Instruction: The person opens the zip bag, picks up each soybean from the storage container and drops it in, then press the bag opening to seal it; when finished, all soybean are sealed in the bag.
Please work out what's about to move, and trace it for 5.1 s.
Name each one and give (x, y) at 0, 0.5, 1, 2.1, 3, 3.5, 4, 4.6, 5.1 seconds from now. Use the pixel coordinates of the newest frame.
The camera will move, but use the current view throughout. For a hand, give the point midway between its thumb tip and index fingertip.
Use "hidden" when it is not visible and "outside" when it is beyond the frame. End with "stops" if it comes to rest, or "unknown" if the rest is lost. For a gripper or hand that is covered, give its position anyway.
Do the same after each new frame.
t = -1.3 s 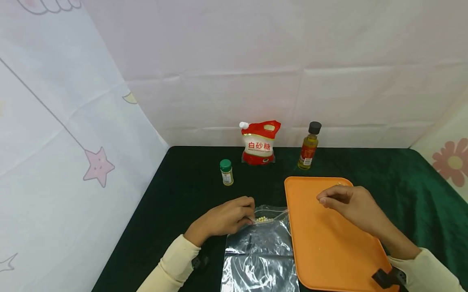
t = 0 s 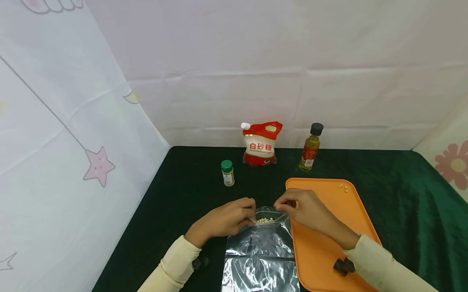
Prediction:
soybean: (346, 191) hidden hidden (331, 174) (300, 193) hidden hidden hidden hidden
right hand: (273, 207) (328, 185) (338, 190) (325, 173) (296, 191) (276, 206) (287, 195) (335, 181) (337, 186)

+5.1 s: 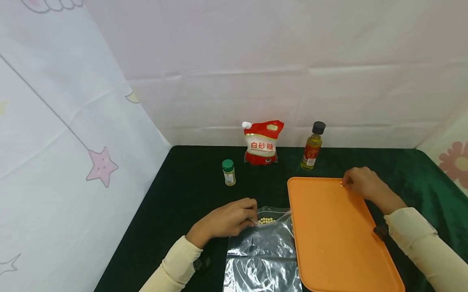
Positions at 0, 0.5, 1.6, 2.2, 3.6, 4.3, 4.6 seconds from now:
soybean: (346, 183) (343, 179) (319, 180) (302, 190) hidden hidden hidden
right hand: (339, 186) (338, 180) (314, 179) (298, 189) (334, 181) (333, 186) (329, 184)

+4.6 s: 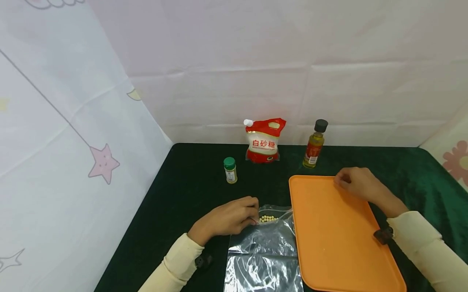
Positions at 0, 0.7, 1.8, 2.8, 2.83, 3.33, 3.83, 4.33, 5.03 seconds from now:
soybean: hidden hidden (343, 182) hidden hidden hidden hidden (320, 180) (295, 194)
right hand: (330, 183) (315, 181) (283, 197) (335, 179) (334, 180) (335, 181) (328, 181) (314, 179) (290, 193)

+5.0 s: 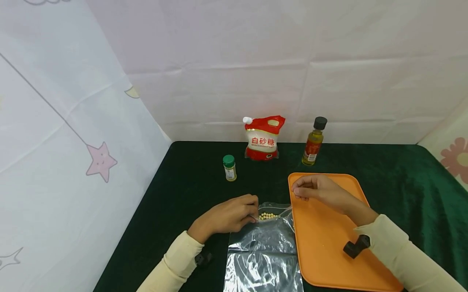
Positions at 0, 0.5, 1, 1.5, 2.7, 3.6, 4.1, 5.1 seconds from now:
soybean: (295, 191) (279, 209) hidden hidden hidden hidden hidden hidden
left hand: (250, 222) (250, 222) (250, 222) (251, 219) (235, 199) (238, 197) (236, 196) (231, 198)
right hand: (289, 191) (274, 200) (280, 207) (282, 207) (285, 202) (252, 199) (236, 204) (256, 205)

